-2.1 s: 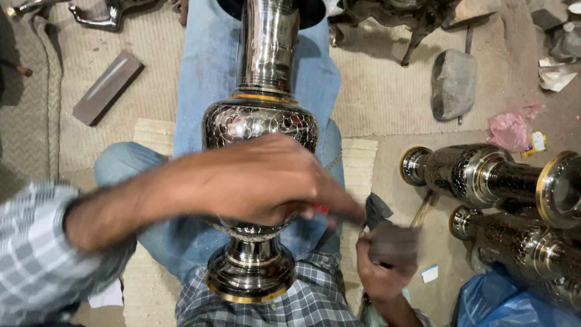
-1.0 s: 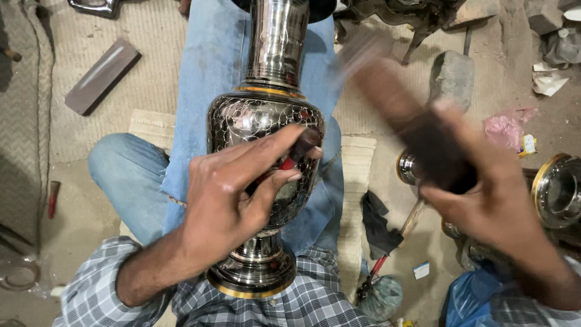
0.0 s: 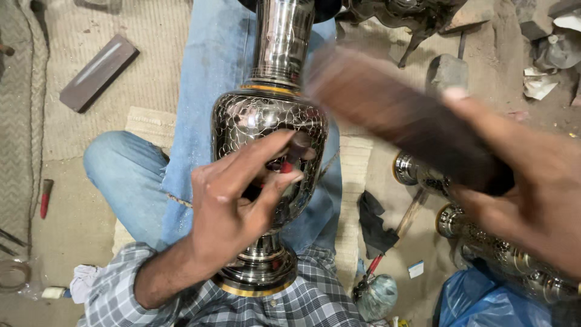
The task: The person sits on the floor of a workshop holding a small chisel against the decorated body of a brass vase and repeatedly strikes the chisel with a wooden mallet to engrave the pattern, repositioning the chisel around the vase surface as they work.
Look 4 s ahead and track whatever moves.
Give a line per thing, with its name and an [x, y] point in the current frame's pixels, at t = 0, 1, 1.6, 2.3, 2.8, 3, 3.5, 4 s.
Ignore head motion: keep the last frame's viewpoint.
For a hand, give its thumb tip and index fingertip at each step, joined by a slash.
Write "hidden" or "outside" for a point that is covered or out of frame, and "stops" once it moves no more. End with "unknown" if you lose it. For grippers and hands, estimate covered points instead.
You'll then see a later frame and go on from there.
small red chisel with dark handle: [288, 164] [317, 182] [324, 214] [313, 237] [301, 154] [313, 162] [318, 166] [309, 156]
dark wooden mallet bar: [407, 123] [496, 187] [434, 241] [385, 270] [404, 231] [411, 189] [434, 185] [428, 128]
left hand: [290, 173]/[286, 132] [310, 195]/[343, 159] [305, 220]/[359, 214] [305, 240]/[354, 260] [304, 173]/[322, 125] [310, 180]/[336, 141] [309, 177]/[345, 146] [301, 167]/[323, 127]
right hand: [459, 195]/[440, 107] [408, 219]/[455, 186] [371, 243]/[402, 233] [360, 248]/[389, 241] [313, 234]/[339, 211] [341, 231]/[362, 216] [409, 209]/[465, 169] [427, 202]/[440, 131]

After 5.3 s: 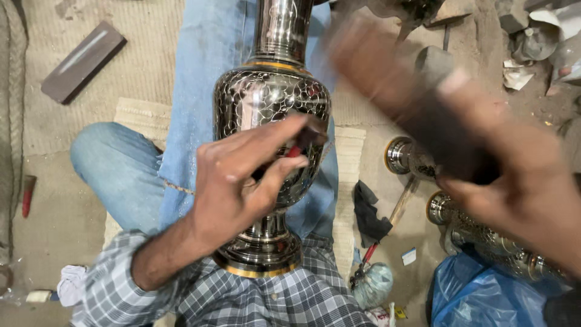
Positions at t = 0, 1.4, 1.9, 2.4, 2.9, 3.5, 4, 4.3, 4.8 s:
small red chisel with dark handle: [296, 149] [326, 195] [318, 159] [308, 155] [276, 150] [263, 161] [253, 170] [258, 168] [268, 163]
dark wooden mallet bar: [413, 102] [394, 229] [414, 218] [440, 164] [391, 120] [329, 136] [322, 138] [330, 145] [359, 125]
left hand: [298, 157]/[298, 116] [307, 196]/[364, 200] [320, 171]/[359, 145] [298, 164]/[331, 133] [281, 156]/[278, 116] [269, 164]/[237, 142] [264, 172]/[217, 154] [266, 170]/[241, 151] [277, 167]/[262, 148]
right hand: [443, 181]/[447, 87] [371, 229]/[400, 220] [374, 218]/[422, 209] [414, 192]/[430, 163] [435, 176]/[431, 105] [458, 169]/[378, 108] [448, 174]/[349, 113] [442, 182]/[371, 115] [450, 185]/[411, 107]

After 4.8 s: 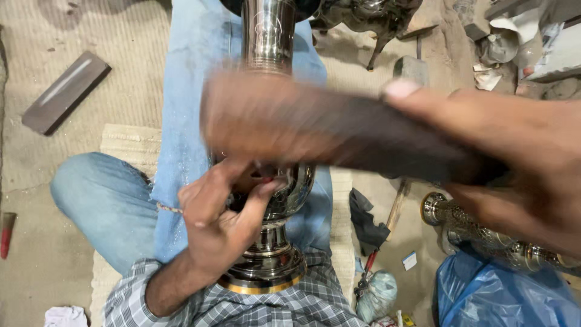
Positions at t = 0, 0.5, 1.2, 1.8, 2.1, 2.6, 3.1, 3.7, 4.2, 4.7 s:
small red chisel with dark handle: [263, 176] [285, 180] [310, 188] [323, 211] [318, 217] [313, 229] [127, 223] [110, 215] [116, 201] [119, 198]
dark wooden mallet bar: [350, 132] [384, 159] [504, 171] [484, 250] [386, 234] [380, 248] [353, 211] hidden hidden hidden
left hand: [272, 180]/[256, 162] [292, 186]/[294, 155] [289, 188]/[327, 165] [300, 202]/[354, 200] [314, 220]/[365, 219] [305, 229]/[352, 240] [141, 214]/[118, 201] [119, 210]/[100, 194] [126, 203]/[105, 185] [129, 199]/[111, 181]
right hand: [443, 182]/[398, 109] [449, 204]/[442, 127] [425, 213]/[461, 165] [396, 226]/[425, 218] [382, 232]/[414, 233] [388, 231]/[384, 228] [338, 216]/[358, 200] [312, 225]/[319, 201] [313, 223]/[321, 199] [309, 222]/[319, 200]

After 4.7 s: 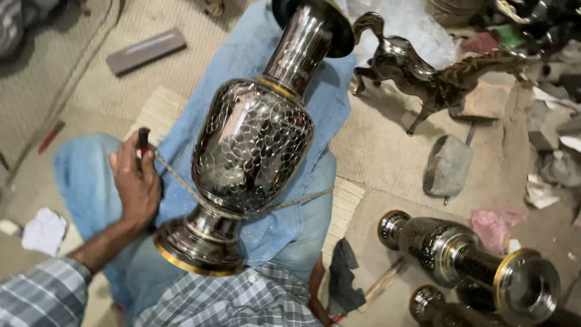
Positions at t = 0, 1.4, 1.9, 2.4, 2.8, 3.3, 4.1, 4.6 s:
small red chisel with dark handle: [143, 148] [288, 221] [285, 231] [288, 222] [287, 223] [246, 168] [257, 177] [256, 183]
dark wooden mallet bar: hidden [375, 287] outside outside outside [374, 210] [344, 189] [350, 208]
left hand: [150, 152]/[144, 131] [274, 226]/[322, 238] [270, 229]/[316, 251] [273, 210]/[319, 235] [272, 205]/[315, 232] [259, 173]/[249, 143] [257, 180]/[262, 152] [259, 187]/[274, 166]
right hand: [296, 253]/[315, 237] [322, 275]/[343, 276] [338, 287]/[358, 298] [353, 277]/[372, 290] [356, 270]/[388, 279] [373, 245]/[407, 225] [409, 247]/[388, 186] [402, 259]/[410, 209]

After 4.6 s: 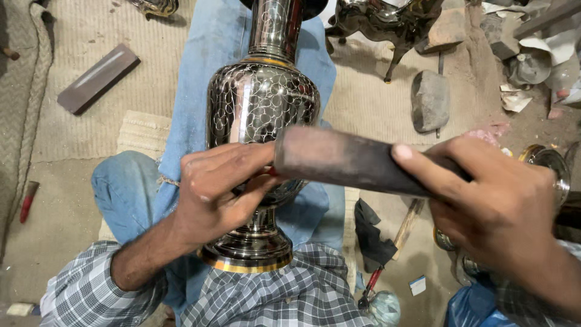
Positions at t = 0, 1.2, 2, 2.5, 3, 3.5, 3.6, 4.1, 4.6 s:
small red chisel with dark handle: [271, 171] [305, 217] [313, 209] [327, 202] [318, 187] [244, 172] [232, 172] [278, 169] [299, 184]
dark wooden mallet bar: [368, 164] [380, 240] [369, 228] [415, 217] [465, 194] [360, 165] [355, 158] [372, 158] [371, 189]
left hand: [275, 174]/[285, 147] [281, 206]/[337, 217] [302, 215]/[347, 215] [285, 181]/[344, 191] [272, 189]/[329, 168] [258, 178]/[236, 159] [257, 180]/[230, 160] [264, 180]/[273, 158] [282, 181]/[318, 168]
right hand: [429, 194]/[430, 142] [360, 222]/[378, 225] [368, 229]/[393, 229] [372, 220]/[396, 206] [380, 212]/[423, 189] [409, 195]/[408, 159] [418, 187]/[426, 141] [431, 196]/[417, 133] [394, 215]/[410, 174]

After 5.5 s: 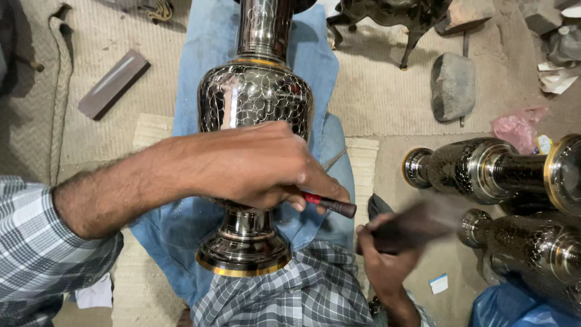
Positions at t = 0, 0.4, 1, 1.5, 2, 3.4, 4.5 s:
small red chisel with dark handle: [316, 199] [310, 207] [317, 206] [326, 195] [332, 181] [256, 174] [294, 177]
dark wooden mallet bar: [410, 227] [370, 232] [432, 249] [426, 217] [479, 196] [353, 157] [379, 167]
left hand: [300, 205]/[347, 200] [300, 207]/[327, 210] [307, 214]/[351, 216] [301, 188]/[348, 187] [284, 173]/[341, 165] [265, 178]/[261, 158] [280, 175]/[306, 158]
right hand: [363, 226]/[384, 220] [358, 228]/[377, 215] [357, 228]/[386, 225] [366, 218]/[393, 209] [397, 195]/[458, 181] [424, 186]/[405, 132] [421, 194]/[432, 144]

